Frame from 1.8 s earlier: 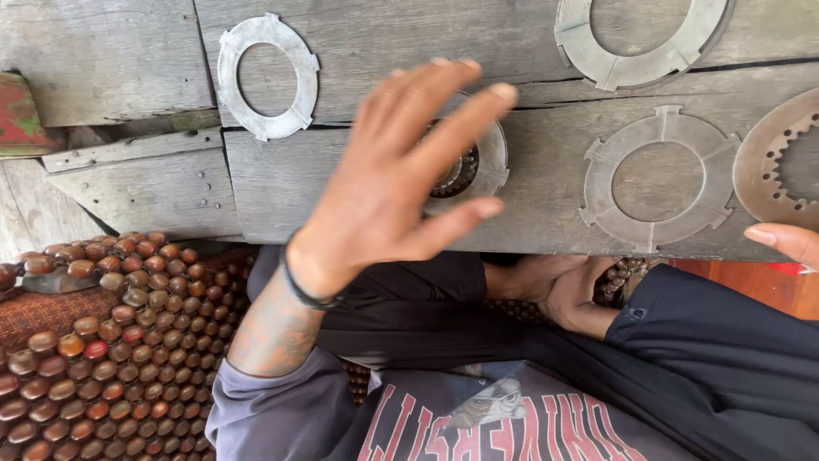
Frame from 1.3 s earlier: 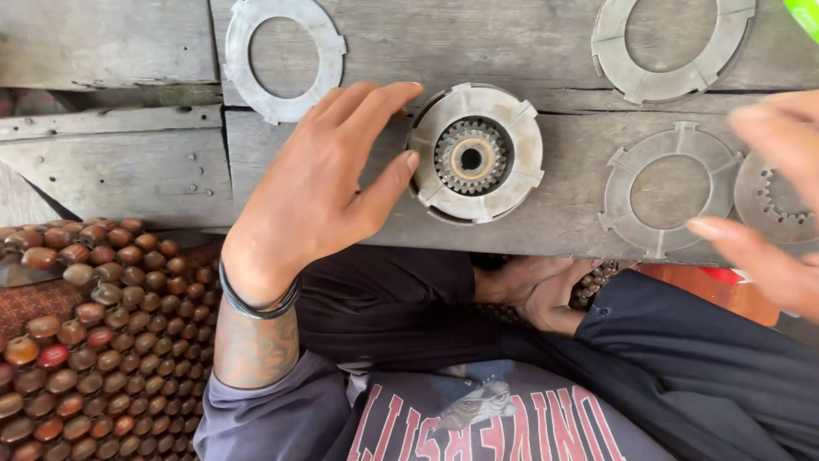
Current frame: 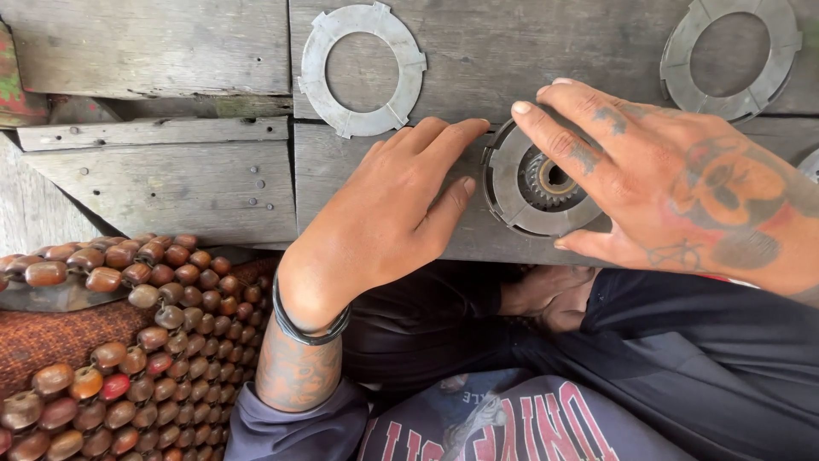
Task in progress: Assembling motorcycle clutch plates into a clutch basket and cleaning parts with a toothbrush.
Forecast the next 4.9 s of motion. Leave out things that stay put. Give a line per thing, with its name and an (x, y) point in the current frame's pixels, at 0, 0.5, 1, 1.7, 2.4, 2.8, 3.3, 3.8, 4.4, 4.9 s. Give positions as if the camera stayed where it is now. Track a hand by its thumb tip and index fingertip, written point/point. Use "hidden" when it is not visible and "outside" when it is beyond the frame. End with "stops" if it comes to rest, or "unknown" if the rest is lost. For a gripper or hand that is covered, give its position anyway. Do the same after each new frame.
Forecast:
brown steel plate with inner teeth: outside outside outside outside outside outside outside outside outside (784, 247)
left hand: (464, 193)/(484, 123) (470, 196)/(488, 125) (468, 195)/(487, 123) (477, 216)/(519, 154) (446, 194)/(448, 127) (456, 208)/(462, 137) (486, 210)/(497, 135) (490, 205)/(496, 130) (475, 210)/(483, 148) (493, 217)/(502, 151)
right hand: (576, 231)/(521, 106) (566, 232)/(520, 109) (563, 241)/(524, 108) (655, 241)/(643, 159) outside (770, 283)/outside (710, 285)/(761, 154) (794, 273)/outside (808, 269)/outside (766, 243)/(753, 182)

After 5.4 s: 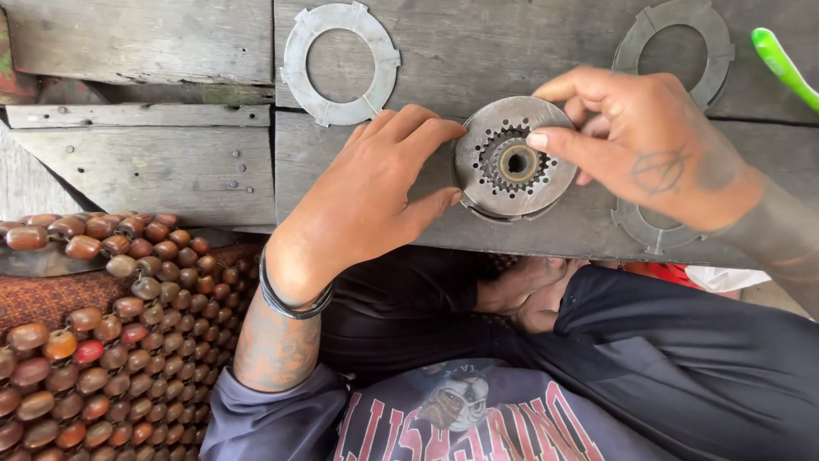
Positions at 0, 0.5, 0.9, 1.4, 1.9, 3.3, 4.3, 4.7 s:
bright silver tabbed clutch plate: (339, 64) (339, 64) (339, 64) (339, 64) (339, 64) (490, 146) (507, 155) (506, 150)
left hand: (452, 202)/(463, 131) (450, 197)/(469, 134) (452, 196)/(470, 137) (452, 199)/(462, 168) (401, 151)/(370, 27) (495, 204)/(507, 79) (511, 209)/(537, 116) (513, 200)/(529, 105)
right hand: (548, 144)/(535, 105) (558, 165)/(528, 114) (548, 188)/(536, 120) (558, 176)/(513, 125) (680, 114)/(689, 20) (681, 176)/(697, 105) (672, 180)/(679, 112) (652, 138)/(654, 103)

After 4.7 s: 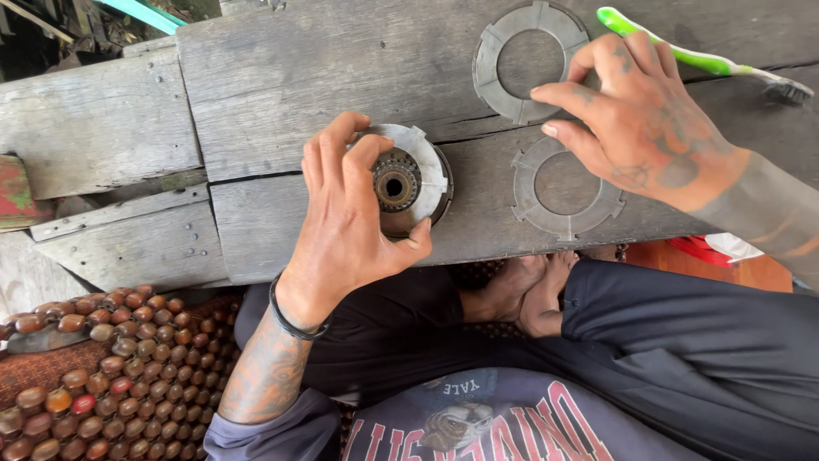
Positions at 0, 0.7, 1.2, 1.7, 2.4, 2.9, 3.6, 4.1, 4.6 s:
bright silver tabbed clutch plate: (394, 179) (376, 178) (392, 190) (398, 194) (404, 187) (407, 188) (392, 191) (404, 185) (410, 184)
grey tabbed clutch plate: (531, 63) (546, 61) (543, 67) (567, 68) (573, 83) (582, 85) (513, 100) stops
left hand: (425, 218)/(387, 141) (409, 219)/(358, 140) (418, 233)/(388, 152) (426, 239)/(399, 160) (431, 233)/(409, 147) (429, 231)/(413, 141) (342, 239)/(338, 161) (357, 241)/(349, 167) (363, 241)/(352, 168)
right hand: (559, 128)/(544, 98) (554, 130)/(550, 84) (558, 118)/(556, 101) (571, 116)/(581, 95) (580, 127)/(584, 95) (583, 128)/(590, 95) (506, 185)/(496, 128) (464, 218)/(440, 168) (458, 215)/(449, 184)

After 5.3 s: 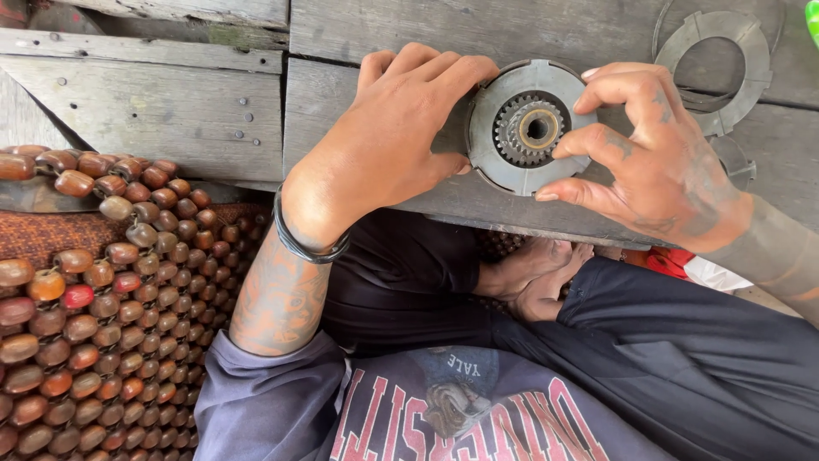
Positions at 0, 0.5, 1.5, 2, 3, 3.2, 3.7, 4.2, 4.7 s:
grey tabbed clutch plate: (712, 73) (712, 73) (726, 74) (788, 76) (554, 123) (549, 127) (543, 127) stops
left hand: (451, 166)/(491, 74) (465, 174)/(495, 65) (480, 165)/(499, 47) (481, 162)/(496, 44) (475, 132)/(477, 88) (482, 144)/(479, 100) (489, 149)/(485, 97) (490, 156)/(497, 62) (484, 147)/(487, 50)
right hand: (540, 188)/(565, 146) (646, 130)/(683, 60) (681, 130)/outside (798, 60)/(805, 45) (609, 112)/(599, 52) (599, 125)/(588, 67) (608, 134)/(594, 78) (673, 215)/(722, 53) (663, 235)/(713, 88)

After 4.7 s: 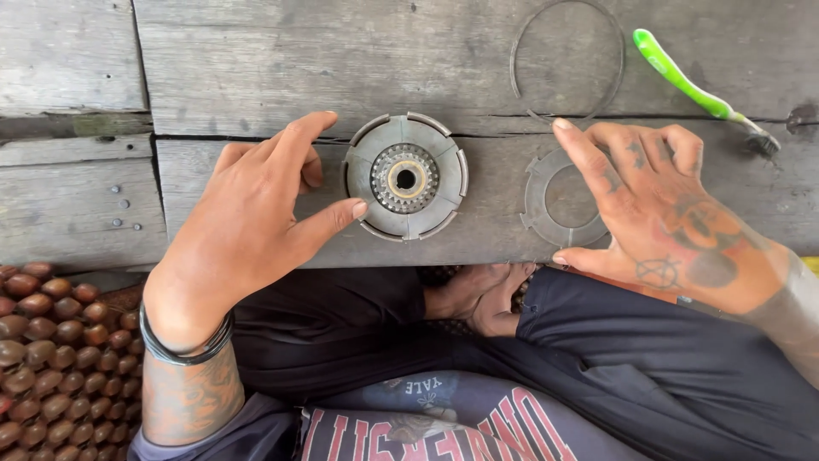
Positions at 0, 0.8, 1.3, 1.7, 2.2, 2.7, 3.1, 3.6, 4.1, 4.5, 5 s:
dark grey tabbed clutch plate: (572, 197) (582, 196) (587, 200) (590, 207) (493, 199) (412, 190) stops
left hand: (356, 211)/(334, 119) (319, 180)/(321, 132) (318, 175)/(321, 142) (325, 175)/(326, 133) (326, 176)/(335, 134) (328, 177)/(332, 136) (330, 179)/(332, 137) (330, 184)/(331, 137) (338, 187)/(336, 135) (346, 207)/(348, 145) (354, 204)/(366, 147)
right hand: (558, 260)/(561, 124) (581, 257)/(564, 132) (586, 241)/(571, 146) (591, 261)/(562, 142) (496, 265)/(469, 131) (435, 247)/(363, 133) (446, 242)/(369, 127) (447, 244)/(372, 133) (442, 244)/(376, 138) (451, 249)/(419, 102) (430, 253)/(408, 109)

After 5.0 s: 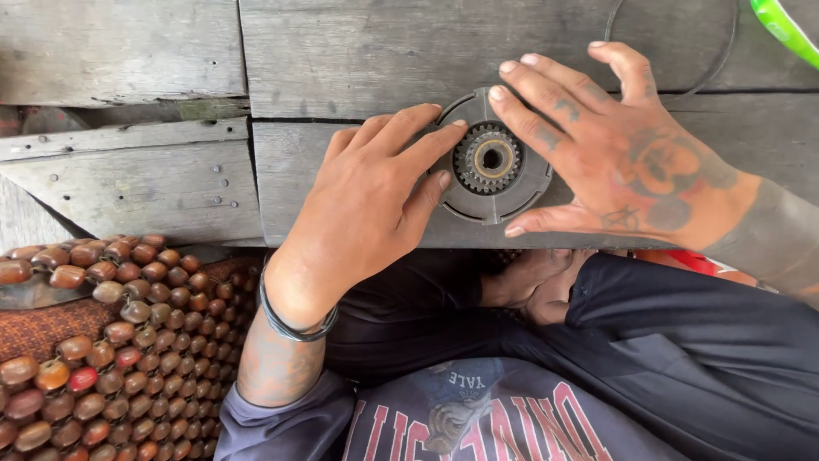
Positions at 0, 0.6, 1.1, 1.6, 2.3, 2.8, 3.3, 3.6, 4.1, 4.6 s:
green and white toothbrush: (788, 35) (788, 35) outside (775, 73) (450, 256) (432, 232) (538, 185) (581, 166) (654, 176) (604, 134)
left hand: (443, 180)/(460, 126) (445, 190)/(473, 131) (435, 190)/(449, 97) (444, 146)/(436, 68) (487, 199)/(487, 174) (363, 118)/(369, 87) (427, 167)/(423, 70) (463, 207)/(472, 159) (455, 193)/(463, 154) (451, 193)/(463, 140)
right hand: (508, 232)/(499, 92) outside outside unknown

